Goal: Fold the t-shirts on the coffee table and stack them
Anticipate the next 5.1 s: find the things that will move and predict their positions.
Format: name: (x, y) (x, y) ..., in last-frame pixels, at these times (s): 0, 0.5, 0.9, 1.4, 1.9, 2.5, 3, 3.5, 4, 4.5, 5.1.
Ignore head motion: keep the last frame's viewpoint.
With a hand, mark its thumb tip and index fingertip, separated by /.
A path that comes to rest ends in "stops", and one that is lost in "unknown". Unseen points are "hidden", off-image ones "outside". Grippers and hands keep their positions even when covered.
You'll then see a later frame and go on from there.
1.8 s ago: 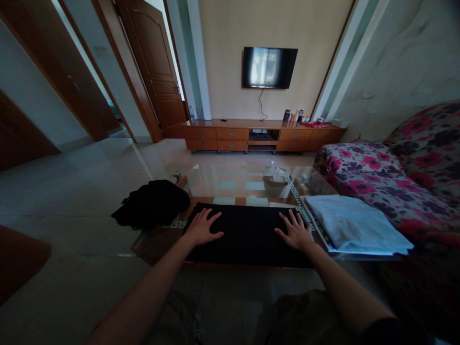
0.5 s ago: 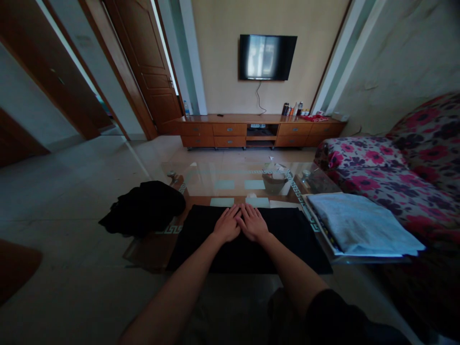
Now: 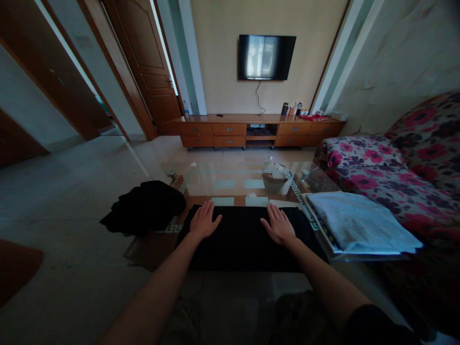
plain black t-shirt: (246, 238) (246, 238) (246, 236) (246, 227) (247, 227) (246, 227) (246, 226) (242, 227) (251, 229) (264, 226) (249, 224)
left hand: (221, 216)/(216, 203) (207, 214)/(201, 201) (226, 226)/(225, 212) (232, 223)/(232, 209) (218, 220)/(215, 207) (197, 214)/(187, 210) (198, 218)/(193, 218) (199, 203)/(194, 199) (280, 267)/(274, 268) (244, 217)/(250, 216) (237, 218)/(244, 217)
right hand: (263, 220)/(269, 206) (282, 217)/(291, 206) (267, 220)/(274, 207) (259, 219)/(263, 207) (279, 218)/(282, 207) (285, 217)/(291, 207) (285, 216)/(291, 207) (267, 218)/(274, 208) (254, 211)/(247, 213) (273, 203)/(262, 200) (272, 214)/(269, 212)

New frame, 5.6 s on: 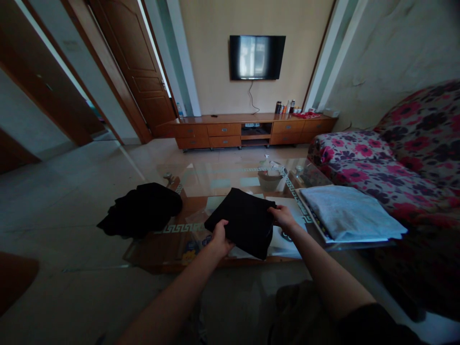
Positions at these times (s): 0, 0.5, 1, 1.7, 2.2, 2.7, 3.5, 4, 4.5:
plain black t-shirt: (244, 221) (244, 221) (244, 220) (245, 220) (247, 221) (247, 217) (252, 223) (260, 230) (271, 244)
left hand: (229, 223)/(232, 224) (241, 229)/(244, 231) (259, 249)/(261, 253) (268, 251)/(270, 260) (226, 216)/(228, 214) (217, 208)/(213, 201) (220, 209)/(223, 203) (219, 234)/(217, 228) (225, 258)/(224, 248)
right hand: (267, 210)/(269, 210) (269, 214)/(271, 211) (269, 213)/(273, 211) (267, 210)/(275, 210) (265, 209)/(267, 206) (263, 204)/(262, 198) (280, 201)/(277, 197) (284, 207)/(281, 205) (279, 218)/(275, 215)

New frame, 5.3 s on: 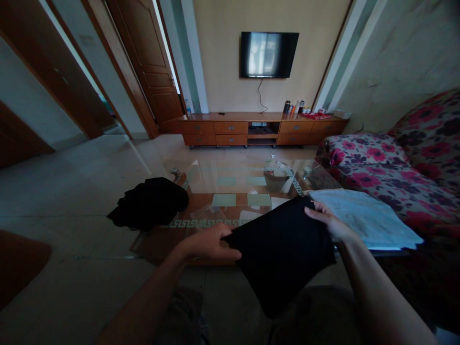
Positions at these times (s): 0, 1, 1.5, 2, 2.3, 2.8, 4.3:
plain black t-shirt: (283, 251) (263, 227) (256, 187) (252, 226) stops
left hand: (238, 259)/(233, 252) (224, 200)/(231, 202) (222, 193)/(226, 183) (218, 252)/(221, 253) (240, 220)/(242, 211) (241, 222)/(232, 204) (250, 235)/(249, 216)
right hand: (304, 211)/(301, 212) (292, 205)/(285, 202) (292, 192)/(290, 183) (286, 238)/(280, 242) (266, 216)/(268, 204) (262, 218)/(272, 204) (256, 222)/(264, 208)

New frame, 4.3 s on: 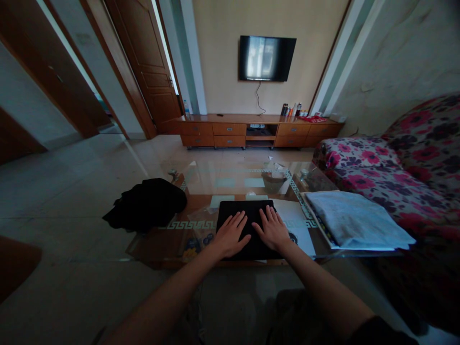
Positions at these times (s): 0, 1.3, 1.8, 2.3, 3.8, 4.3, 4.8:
plain black t-shirt: (249, 228) (251, 230) (264, 233) (268, 233) (350, 200) hidden hidden
left hand: (249, 236)/(248, 217) (258, 265)/(269, 245) (240, 327)/(234, 317) (249, 321)/(243, 311) (248, 314)/(240, 305) (247, 314)/(239, 305) (257, 293)/(253, 293)
right hand: (255, 224)/(263, 210) (270, 219)/(273, 224) (284, 215)/(291, 221) (287, 204)/(295, 208) (361, 170)/(379, 175) unknown

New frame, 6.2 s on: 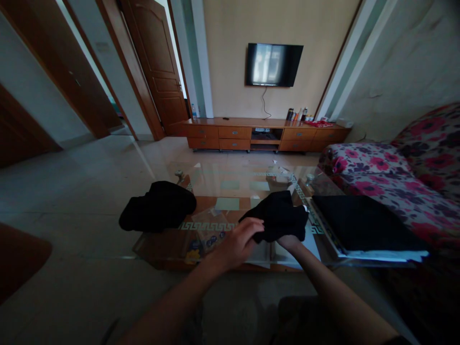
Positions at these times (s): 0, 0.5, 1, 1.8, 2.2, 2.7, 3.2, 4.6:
black t-shirt with red print: (276, 218) (273, 238) (262, 222) (259, 235) (251, 234) (241, 244) (243, 261) (264, 258)
left hand: (255, 239)/(268, 236) (247, 232)/(249, 222) (231, 204)/(232, 200) (230, 219)/(227, 221) (242, 236)/(241, 239) (241, 219)/(238, 220) (243, 233)/(244, 226) (216, 255)/(227, 243)

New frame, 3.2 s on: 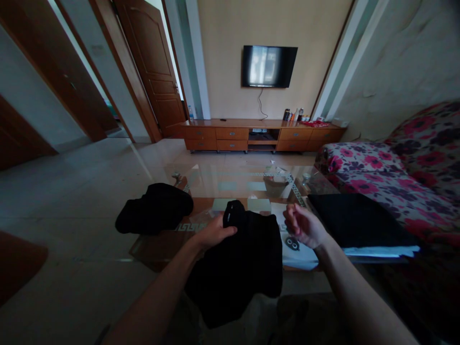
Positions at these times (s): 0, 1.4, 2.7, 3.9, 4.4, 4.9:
black t-shirt with red print: (239, 261) (260, 269) (264, 292) (269, 297) (270, 297) (265, 293)
left hand: (238, 232)/(239, 226) (211, 255)/(223, 243) (153, 227)/(157, 219) (155, 214)/(166, 207) (147, 209)/(147, 209) (137, 209)/(135, 225)
right hand: (292, 210)/(282, 217) (321, 214)/(322, 217) (392, 223)/(399, 229) (419, 214)/(402, 212) (419, 204)/(404, 200) (428, 220)/(397, 214)

